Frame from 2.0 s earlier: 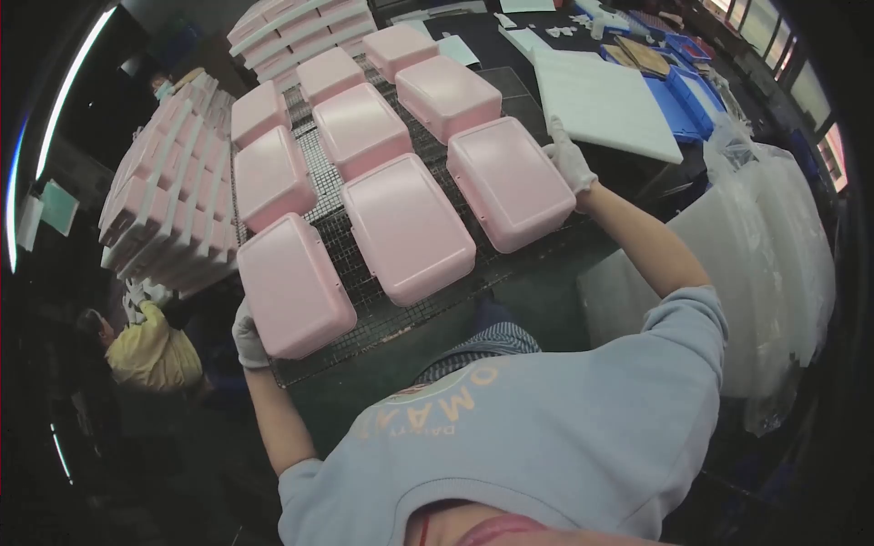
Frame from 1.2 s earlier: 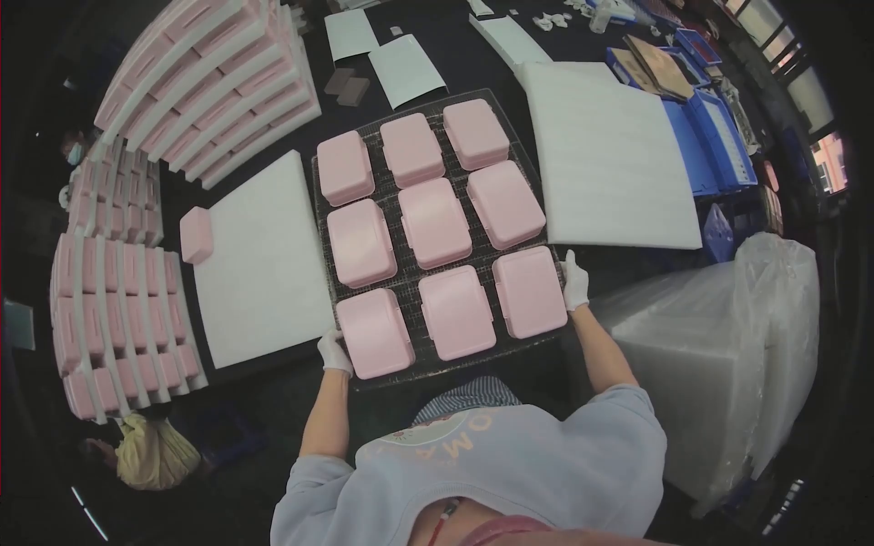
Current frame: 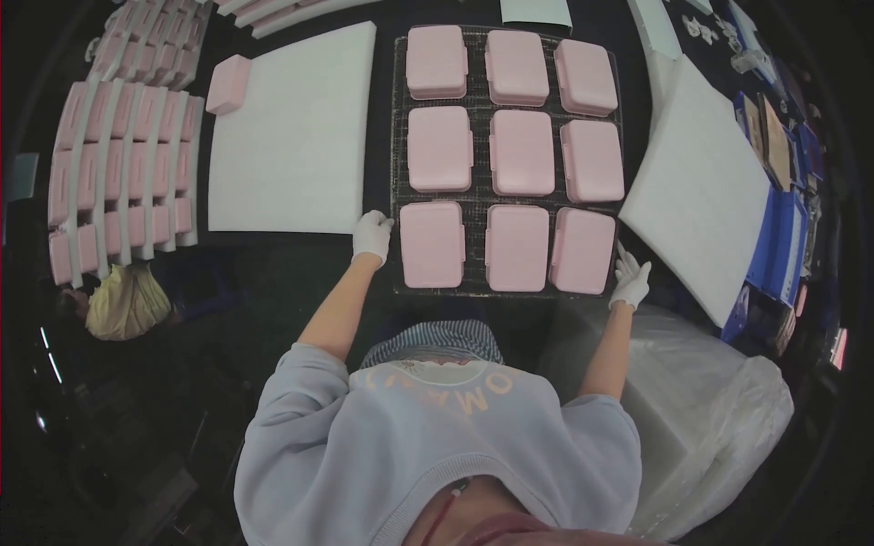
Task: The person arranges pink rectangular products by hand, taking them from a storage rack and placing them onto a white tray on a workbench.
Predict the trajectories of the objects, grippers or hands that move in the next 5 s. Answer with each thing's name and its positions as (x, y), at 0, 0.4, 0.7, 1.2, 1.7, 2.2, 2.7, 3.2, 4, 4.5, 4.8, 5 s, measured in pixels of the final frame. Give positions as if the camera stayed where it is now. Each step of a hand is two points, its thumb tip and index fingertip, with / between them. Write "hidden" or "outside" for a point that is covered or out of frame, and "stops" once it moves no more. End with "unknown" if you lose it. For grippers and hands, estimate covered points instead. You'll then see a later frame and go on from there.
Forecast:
pink rectangular box: (432, 244) (433, 247) (437, 249) (379, 209) (272, 72) (264, 67) (262, 73) stops
pink rectangular box: (436, 61) (442, 68) (442, 68) (442, 68) (442, 68) (442, 68) (440, 65) (448, 68) (308, 60) stops
pink rectangular box: (440, 149) (444, 151) (444, 151) (444, 151) (444, 151) (444, 151) (444, 151) (444, 151) (444, 151) (444, 151) (432, 150) (451, 166)
left hand: (389, 223)/(384, 234) (409, 238)/(397, 232) (416, 241)/(405, 238) (343, 210)/(346, 211) (237, 88)/(242, 84) (243, 90)/(236, 76) (287, 83)/(284, 71) (402, 74)/(408, 64) (276, 65)/(277, 61) (258, 42)/(261, 56) (293, 62)/(301, 61) (391, 137)/(402, 138)
right hand: (649, 262)/(627, 255) (687, 308)/(672, 285) (485, 256)/(489, 242) (382, 227)/(397, 192) (254, 89)/(274, 71) (252, 85)/(261, 69) (347, 41)/(371, 31) (430, 52)/(452, 49) (287, 57)/(299, 52) (287, 57)/(315, 50) (419, 88)/(441, 88) (454, 129)/(484, 143)

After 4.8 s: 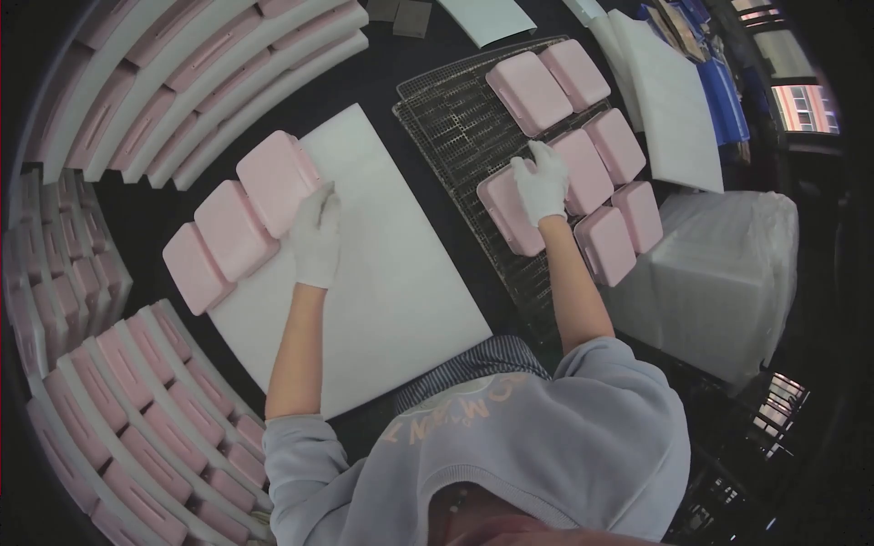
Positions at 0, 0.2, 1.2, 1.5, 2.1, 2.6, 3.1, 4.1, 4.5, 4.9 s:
pink rectangular box: (281, 182) (281, 182) (281, 182) (267, 189) (297, 200) (287, 192) stops
pink rectangular box: (513, 209) (522, 210) (349, 141) stops
pink rectangular box: (582, 171) (582, 171) (582, 171) (582, 171) (582, 171) (576, 174) (405, 267) (235, 353) (246, 343) (246, 343)
left hand: (310, 194)/(306, 186) (492, 222)/(479, 213) (356, 167)/(323, 157) (310, 148)/(299, 151) (310, 126)/(288, 128) (568, 185)/(562, 178) (398, 279)/(384, 274) (214, 362)/(205, 360) (563, 268)/(544, 254) (597, 266)/(593, 260)
right hand: (499, 158)/(510, 146) (535, 181)/(546, 176) (362, 140)/(367, 123) (356, 145)/(364, 123) (438, 141)/(445, 122) (582, 150)/(590, 149) (438, 259)/(426, 223) (261, 352)/(270, 321) (618, 219)/(621, 209) (617, 240)/(619, 235)

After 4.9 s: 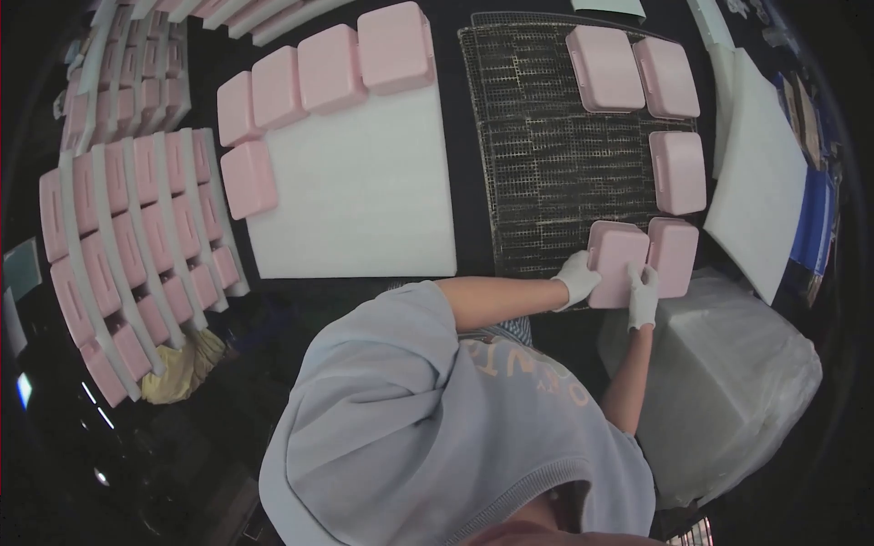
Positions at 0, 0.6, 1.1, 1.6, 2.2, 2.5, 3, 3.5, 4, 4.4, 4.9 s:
pink rectangular box: (616, 263) (316, 174) (292, 160) stops
pink rectangular box: (672, 257) (672, 257) (672, 257) (672, 257) (672, 257) (672, 257) (669, 255) (664, 253) (660, 248) (666, 263) (449, 186)
left hand: (593, 272)/(596, 266) (294, 185)/(300, 181) (274, 157)/(256, 145) (277, 51)/(279, 62) (344, 22)/(344, 26) (401, 5)/(397, 1) (423, 15)/(394, 8) (431, 29)/(392, 7) (453, 25)/(413, 6) (655, 259)/(635, 234) (448, 214)/(449, 193)
right hand: (631, 260)/(640, 260) (329, 190)/(342, 154) (292, 174)/(318, 146) (343, 192)/(361, 174) (414, 203)/(427, 191) (485, 226)/(498, 213) (694, 255)/(704, 253) (691, 254)/(689, 252) (691, 255)/(689, 254) (684, 255)/(688, 246) (491, 204)/(497, 172)

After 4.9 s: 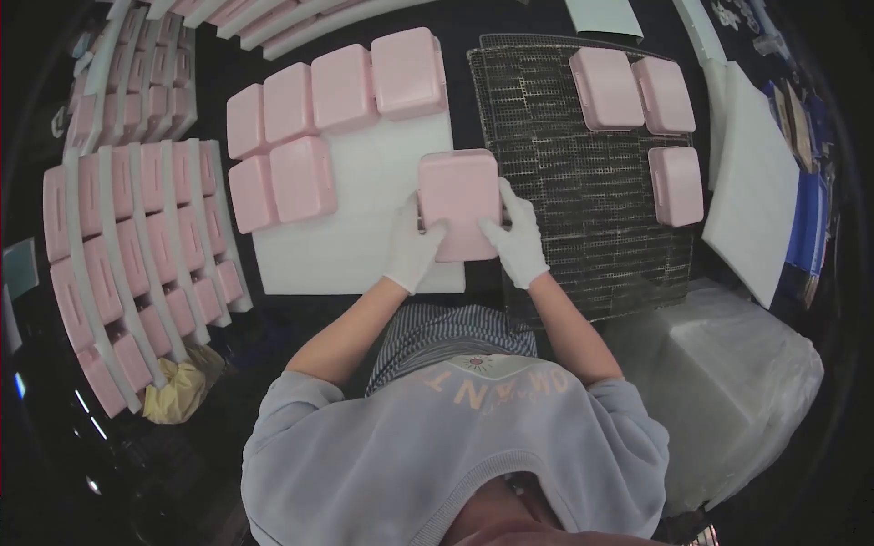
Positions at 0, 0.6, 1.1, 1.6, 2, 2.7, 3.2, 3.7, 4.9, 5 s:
pink rectangular box: (459, 203) (347, 166) stops
pink rectangular box: (676, 186) (676, 186) (671, 181) (615, 193) (438, 172) (416, 158) stops
pink rectangular box: (606, 89) (606, 89) (606, 89) (606, 89) (606, 89) (606, 89) (606, 89) (607, 86) (275, 263) (274, 262)
left hand: (459, 230)/(459, 209) (354, 185)/(319, 165) (647, 207)/(628, 182) (606, 209)/(608, 196) (419, 193)/(417, 183) (410, 189)/(399, 157) (405, 182)/(380, 149) (596, 99)/(587, 85) (267, 278)/(272, 280) (267, 278)/(271, 280)
right hand: (501, 221)/(506, 190) (373, 176)/(391, 143) (696, 168)/(701, 172) (641, 180)/(642, 166) (452, 169)/(462, 160) (436, 160)/(437, 145) (538, 126)/(555, 116) (617, 75)/(635, 81) (261, 259)/(260, 242) (263, 258)/(262, 242)

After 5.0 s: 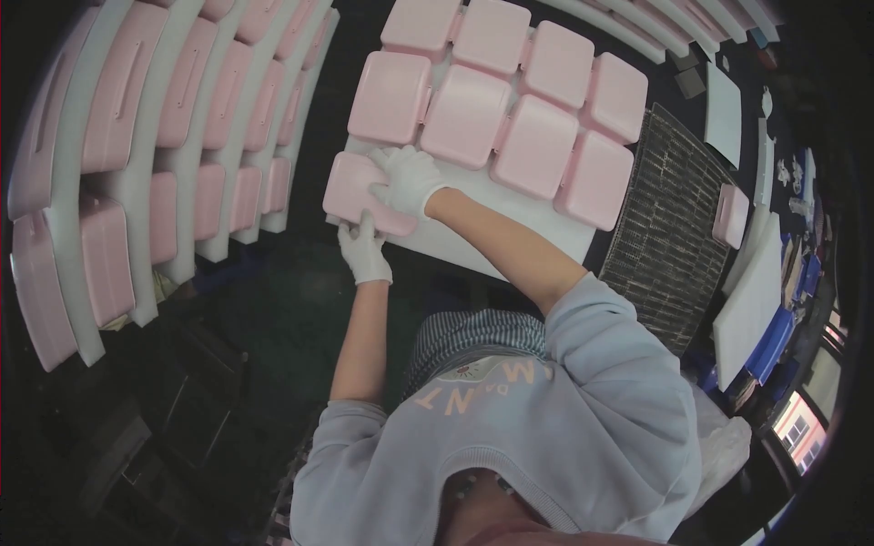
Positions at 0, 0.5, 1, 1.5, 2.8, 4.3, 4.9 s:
pink rectangular box: (731, 216) (731, 216) (727, 216) (722, 262) (464, 221) hidden hidden
left hand: (367, 210)/(351, 212) (567, 254)/(553, 239) (732, 230)/(719, 209) (726, 278)/(722, 263) (492, 253)/(487, 257) (532, 494)/(523, 489) outside
right hand: (378, 183)/(376, 161) (688, 213)/(696, 216) (742, 232)/(739, 235) (734, 283)/(740, 273) (494, 225)/(493, 191) outside outside

